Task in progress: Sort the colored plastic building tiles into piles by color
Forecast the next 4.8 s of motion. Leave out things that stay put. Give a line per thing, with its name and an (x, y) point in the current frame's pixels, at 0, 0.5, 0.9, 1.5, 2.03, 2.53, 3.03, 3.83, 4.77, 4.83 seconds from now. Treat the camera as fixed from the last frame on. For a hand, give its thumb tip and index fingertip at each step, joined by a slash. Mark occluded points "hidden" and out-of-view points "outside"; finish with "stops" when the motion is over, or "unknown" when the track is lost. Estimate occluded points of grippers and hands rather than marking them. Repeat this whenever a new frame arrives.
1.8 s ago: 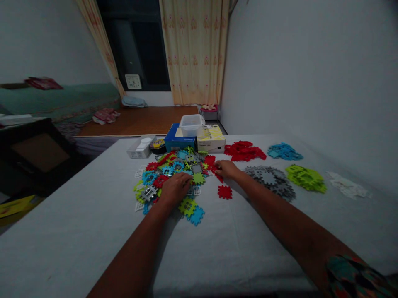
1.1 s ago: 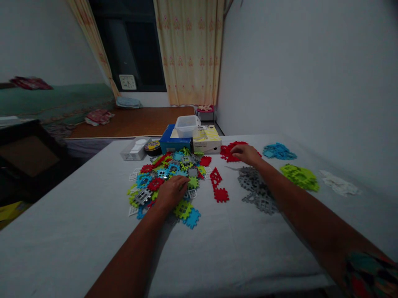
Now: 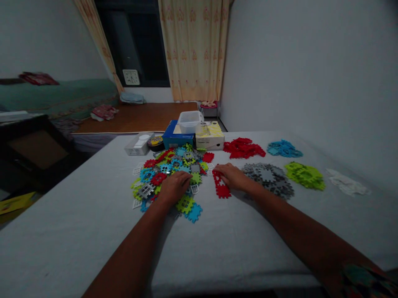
red cutout tile: (217, 175) (217, 175) (217, 174) (238, 148) hidden hidden hidden hidden hidden hidden
blue square tile: hidden hidden (181, 177) (189, 173) (198, 176) (282, 144) hidden hidden hidden hidden
lime green cutout tile: hidden hidden hidden hidden hidden hidden (183, 178) (185, 174) (310, 173) (308, 173)
left hand: (189, 180)/(192, 178) (172, 170)/(174, 166) (187, 178)/(186, 173) (183, 170)/(184, 167) (196, 179)/(195, 173) (188, 173)/(189, 171) (164, 165)/(166, 162) (184, 177)/(184, 178) (195, 180)/(195, 176) (193, 178)/(194, 175)
right hand: (223, 177)/(214, 170) (224, 179)/(219, 177) (224, 178)/(216, 173) (242, 151)/(239, 150) (202, 178)/(198, 175) (277, 137)/(278, 137) (255, 142)/(252, 139) (206, 181)/(201, 178) (319, 170)/(316, 167) (319, 174)/(313, 170)

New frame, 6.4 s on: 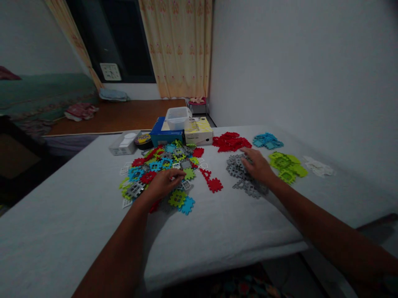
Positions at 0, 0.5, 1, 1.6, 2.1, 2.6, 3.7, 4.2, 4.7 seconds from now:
solid red square tile: (215, 185) (217, 185) (241, 141) hidden hidden hidden hidden hidden hidden
blue cutout tile: hidden hidden hidden (165, 168) (165, 168) (165, 173) (183, 167) (264, 137) hidden
left hand: (184, 179)/(187, 177) (187, 187)/(190, 187) (182, 181)/(186, 180) (165, 175)/(164, 168) (150, 178)/(157, 173) (167, 177)/(169, 171) (179, 173)/(179, 170) (173, 170)/(175, 167) (158, 167)/(163, 163)
right hand: (241, 161)/(238, 153) (216, 191)/(213, 181) (236, 138)/(238, 138) (201, 168)/(195, 165) (186, 175)/(181, 165) (195, 179)/(185, 166) (185, 173)/(181, 172) (264, 133)/(265, 133) (245, 133)/(245, 131)

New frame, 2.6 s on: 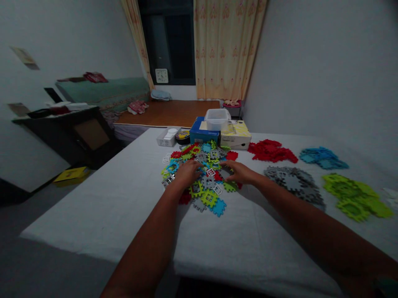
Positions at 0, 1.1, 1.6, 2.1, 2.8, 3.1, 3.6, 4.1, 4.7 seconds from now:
blue cutout tile: (203, 168) (224, 166) (321, 151) hidden hidden hidden hidden hidden hidden
solid blue square tile: (218, 207) (218, 207) (218, 207) (218, 207) (225, 200) (229, 185) (234, 181) (233, 182) (237, 191)
left hand: (201, 172)/(203, 167) (215, 171)/(215, 168) (208, 166)/(210, 164) (195, 161)/(200, 158) (197, 165)/(202, 162) (212, 184)/(214, 181) (210, 182)/(210, 180) (212, 181)/(216, 179) (211, 170)/(211, 171)
right hand: (227, 180)/(218, 166) (219, 172)/(215, 170) (321, 147)/(322, 147) (294, 143)/(293, 140) (223, 207)/(216, 191) (233, 185)/(227, 174) (238, 180)/(233, 171) (238, 181)/(232, 172) (234, 181)/(231, 177)

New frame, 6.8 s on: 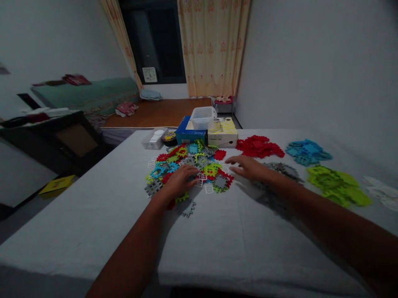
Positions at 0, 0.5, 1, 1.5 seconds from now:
left hand: (197, 181)/(200, 174) (192, 177)/(193, 177) (201, 193)/(206, 181) (203, 192)/(205, 186)
right hand: (232, 168)/(226, 162) (216, 174)/(211, 171) (216, 178)/(212, 170) (219, 169)/(219, 170)

